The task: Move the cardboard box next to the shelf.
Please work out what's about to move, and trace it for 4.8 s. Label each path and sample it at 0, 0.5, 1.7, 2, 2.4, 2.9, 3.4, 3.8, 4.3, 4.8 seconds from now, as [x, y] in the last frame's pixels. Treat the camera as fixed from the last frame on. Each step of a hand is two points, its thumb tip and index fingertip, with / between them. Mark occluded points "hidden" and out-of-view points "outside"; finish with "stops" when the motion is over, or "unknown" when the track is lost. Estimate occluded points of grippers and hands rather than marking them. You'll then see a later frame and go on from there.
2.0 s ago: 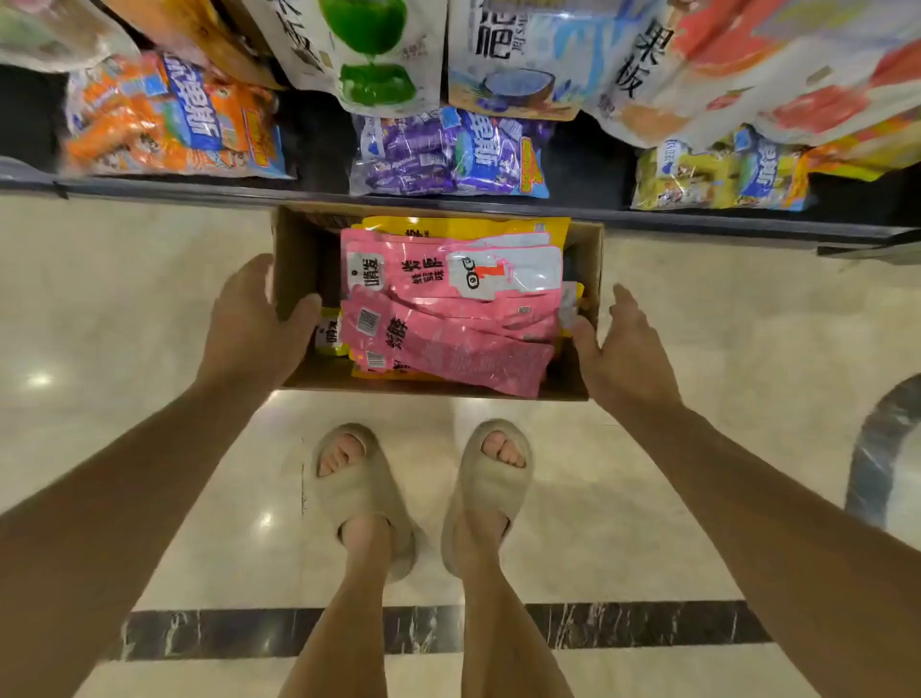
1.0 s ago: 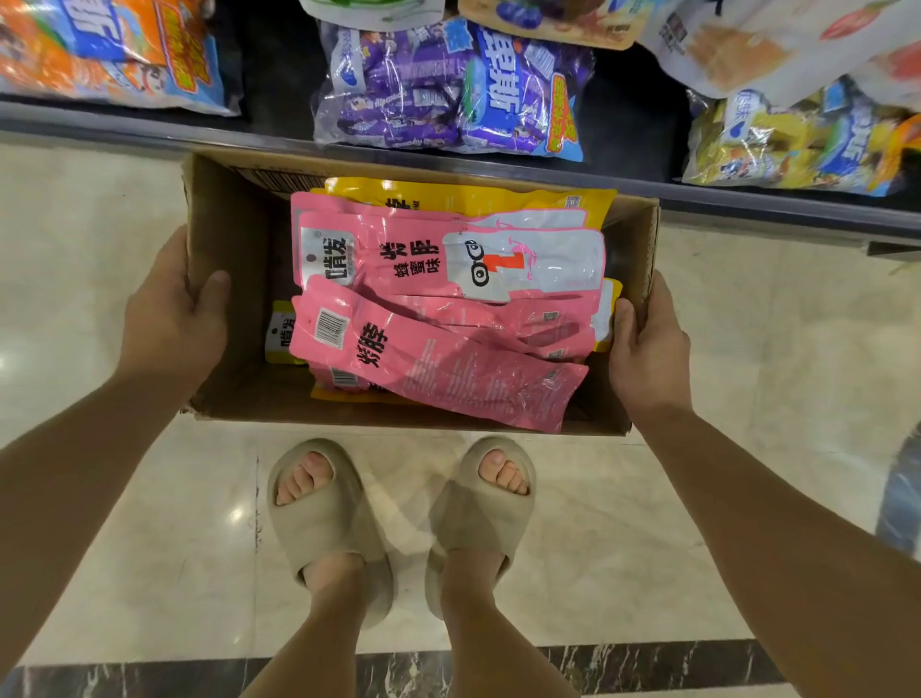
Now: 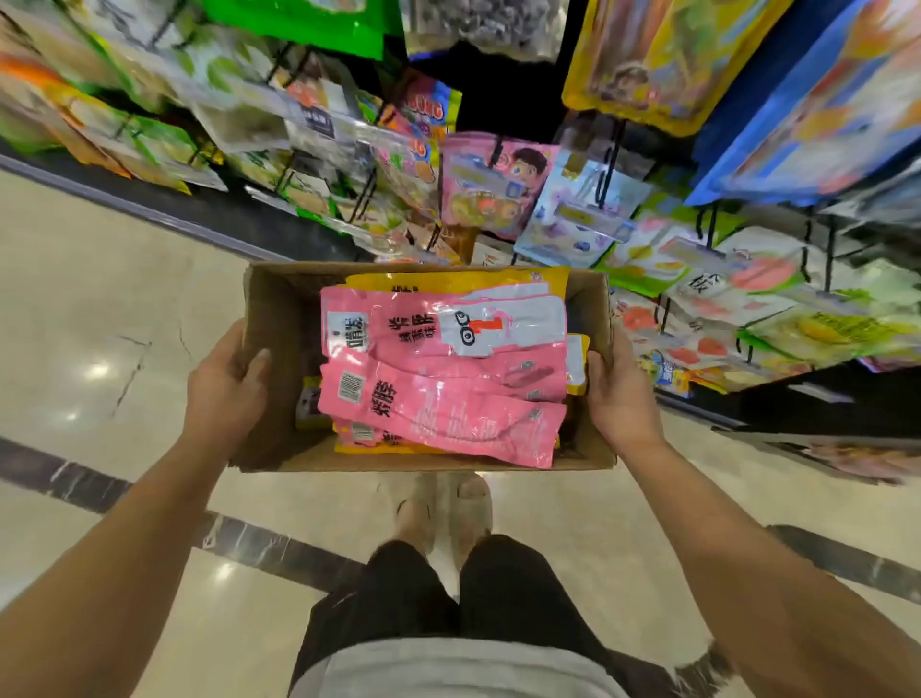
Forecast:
cardboard box: [426, 368] [266, 385] outside outside outside outside outside outside outside outside
pink snack packet: [440, 412] [311, 419] outside outside outside outside outside outside outside outside
pink snack packet: [443, 322] [249, 285] outside outside outside hidden hidden hidden hidden outside
left hand: [271, 345]/[277, 319] outside outside unknown
right hand: [591, 353]/[603, 320] [517, 243]/[510, 218] outside outside outside outside outside outside outside outside

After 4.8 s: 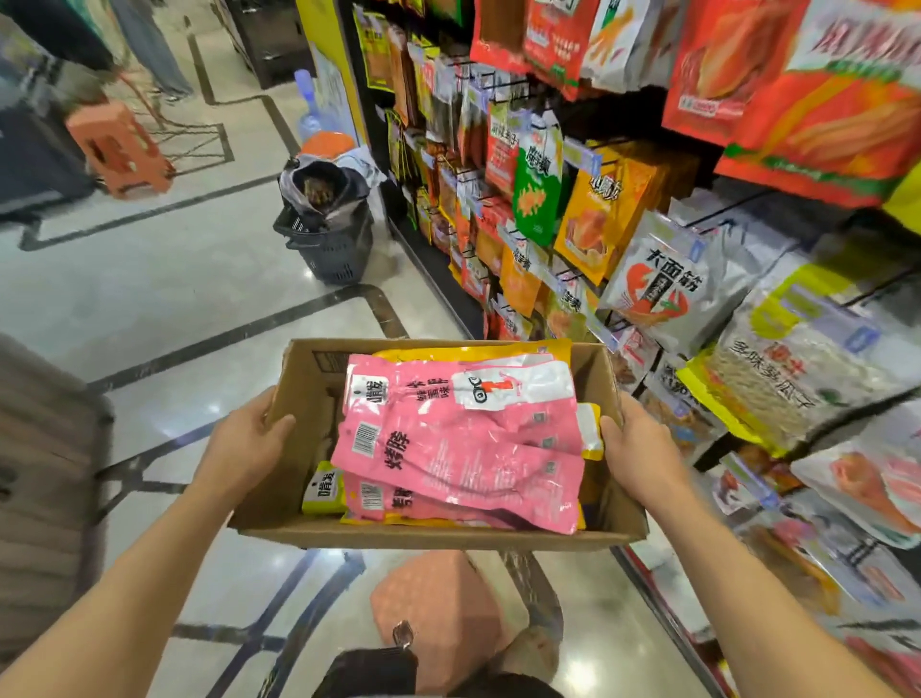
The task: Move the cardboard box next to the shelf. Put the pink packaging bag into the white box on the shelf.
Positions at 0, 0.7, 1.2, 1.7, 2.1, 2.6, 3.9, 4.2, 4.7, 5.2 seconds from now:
cardboard box: [443, 443] [476, 365] [470, 363] [484, 412] [489, 425] stops
pink snack packet: [456, 462] [478, 379] [465, 376] [475, 422] [481, 432] [481, 435] [483, 434] [483, 434] [463, 419] [460, 407]
pink snack packet: [460, 384] [495, 327] [491, 342] [502, 399] [505, 414] stops
left hand: [292, 414]/[297, 391] [384, 318]/[386, 309] [418, 312]/[427, 303] [454, 362]/[463, 357] [465, 378]/[477, 371] [472, 381]/[483, 376] [486, 422]/[468, 412] [495, 423]/[468, 412] [470, 411]/[475, 411] [465, 403]/[468, 392]
right hand: [608, 418]/[598, 406] [592, 369]/[598, 352] [548, 394]/[560, 386] [537, 451]/[550, 448] [533, 465]/[545, 465] [528, 468]/[540, 468] [505, 426]/[518, 423] [498, 428]/[506, 421] [489, 430]/[499, 424] [508, 432]/[505, 429]

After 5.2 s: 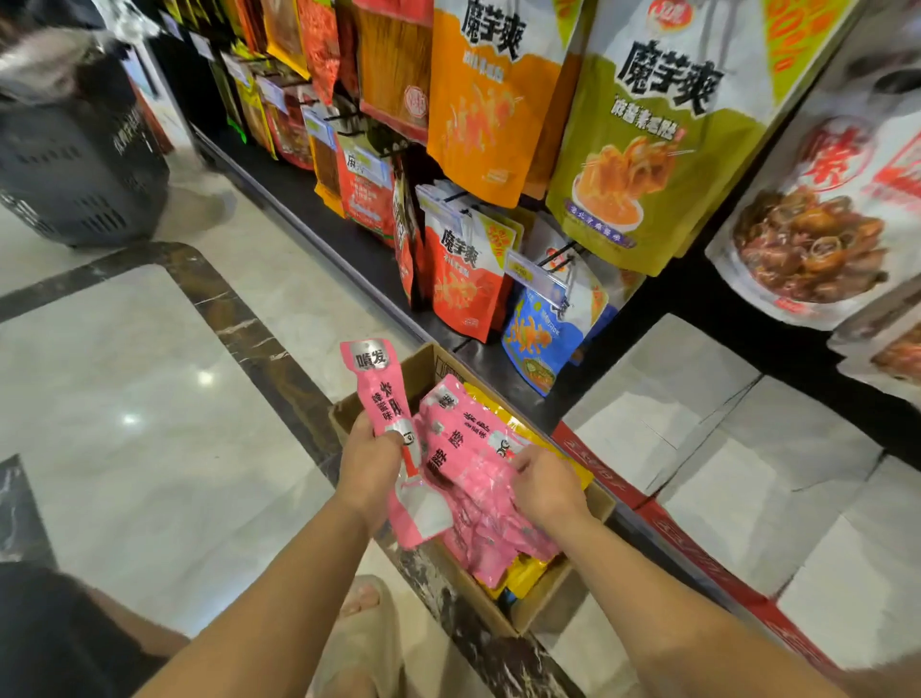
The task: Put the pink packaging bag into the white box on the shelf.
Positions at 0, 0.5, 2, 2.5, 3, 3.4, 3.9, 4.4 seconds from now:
pink snack packet: [394, 443] [468, 441] [663, 433] stops
pink snack packet: [486, 478] [586, 454] [753, 480] [736, 466] [661, 416] [611, 410] [614, 406] [619, 404]
left hand: [406, 433]/[408, 404] [480, 426]/[484, 403] [662, 440]/[665, 428] [645, 417]/[636, 403] [587, 395]/[589, 393] [586, 401]/[591, 398] [584, 402]/[580, 392] [475, 415]/[450, 414]
right hand: [520, 477]/[509, 471] [614, 479]/[608, 452] [751, 452]/[734, 460] [733, 448]/[723, 444] [659, 404]/[658, 397] [611, 406]/[619, 407] [613, 403]/[641, 401] [539, 424]/[560, 394]

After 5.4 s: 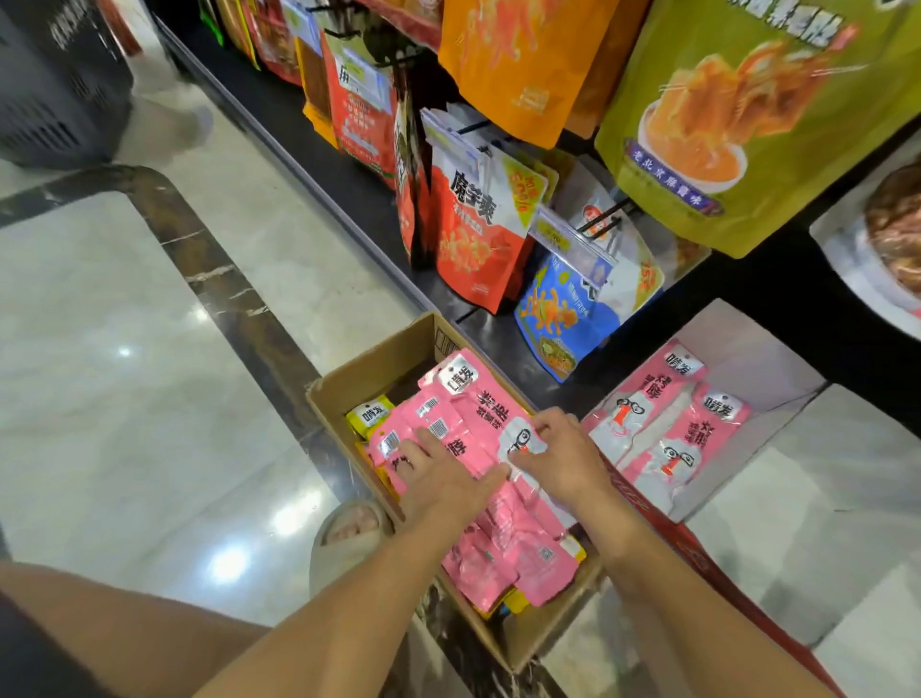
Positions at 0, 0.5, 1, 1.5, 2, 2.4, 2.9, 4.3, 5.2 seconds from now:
pink snack packet: [507, 432] [575, 425] [677, 444] [788, 495] [804, 505] [794, 489] [744, 441] [651, 400] [651, 400]
pink snack packet: [482, 504] [493, 501] [519, 469] [628, 452] [685, 435] [688, 451] hidden [687, 442] [687, 442]
left hand: [508, 462]/[415, 425] [499, 475]/[422, 435] [503, 429]/[512, 438] [634, 433]/[645, 418] [683, 428]/[691, 413] [693, 442]/[691, 429] [642, 392]/[633, 374] [588, 406]/[572, 387] [445, 491]/[400, 468]
right hand: [509, 454]/[532, 432] [573, 446]/[577, 432] [652, 460]/[667, 445] [763, 497]/[768, 490] [780, 499]/[788, 495] [775, 486]/[780, 480] [726, 443]/[732, 436] [633, 412]/[673, 405] [486, 496]/[512, 445]

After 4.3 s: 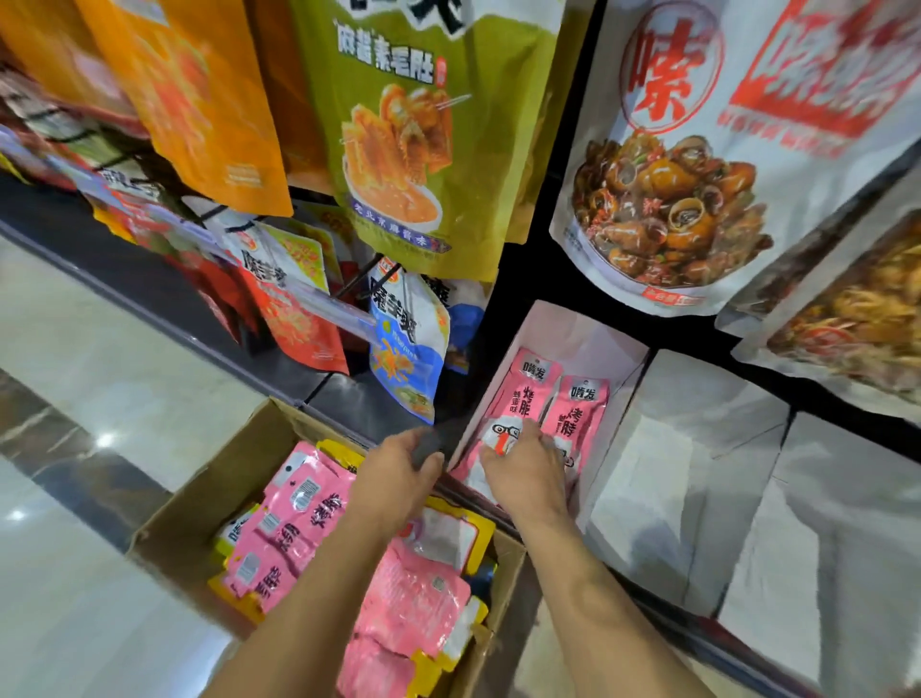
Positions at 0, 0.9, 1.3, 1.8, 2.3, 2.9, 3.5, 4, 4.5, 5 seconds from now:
pink snack packet: hidden [284, 638] [284, 638] [295, 658] [328, 592] [494, 493] [566, 445] [568, 447] [568, 443] [569, 438]
pink snack packet: hidden [348, 538] [348, 538] [386, 536] [473, 502] [646, 502] [676, 493] [665, 486] [570, 432] [512, 413]
left hand: [439, 453]/[426, 434] [306, 608]/[255, 597] [332, 601]/[275, 604] [275, 593]/[262, 561] [335, 536]/[335, 513] [508, 469]/[501, 449] [576, 426]/[554, 415] [564, 442]/[551, 426] [474, 418]/[469, 417] [473, 419]/[475, 428]
right hand: [486, 441]/[528, 418] [351, 596]/[374, 522] [360, 590]/[377, 523] [382, 554]/[387, 532] [459, 513]/[454, 495] [630, 503]/[628, 485] [663, 492]/[656, 476] [652, 482]/[647, 466] [559, 436]/[562, 419] [502, 417]/[510, 415]

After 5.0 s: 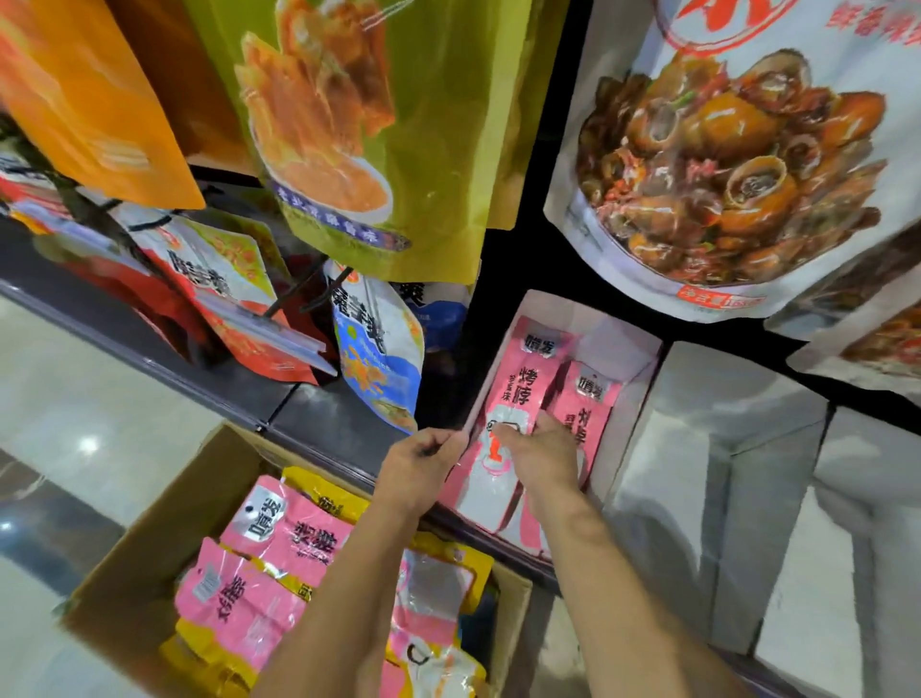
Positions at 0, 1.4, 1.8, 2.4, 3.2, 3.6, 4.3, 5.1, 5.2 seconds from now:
pink snack packet: [507, 423] [485, 464] stops
pink snack packet: [259, 616] [259, 616] [259, 616] [216, 620] [312, 612] [501, 519] [583, 462] [573, 461] hidden
pink snack packet: [334, 550] [334, 550] [334, 550] [334, 550] [545, 540] [691, 562] [706, 527] [622, 473] [593, 458]
left hand: [462, 435]/[465, 444] [233, 639]/[198, 628] [289, 611]/[211, 611] [235, 616]/[230, 569] [340, 593]/[338, 568] [512, 522]/[499, 502] [578, 471]/[560, 457] [478, 434]/[470, 429] [464, 443]/[462, 439]
right hand: [495, 428]/[505, 424] [341, 585]/[368, 509] [321, 590]/[355, 520] [322, 581]/[350, 545] [509, 532]/[516, 521] [661, 535]/[665, 531] [679, 499]/[683, 504] [615, 462]/[610, 452] [588, 458]/[581, 444]

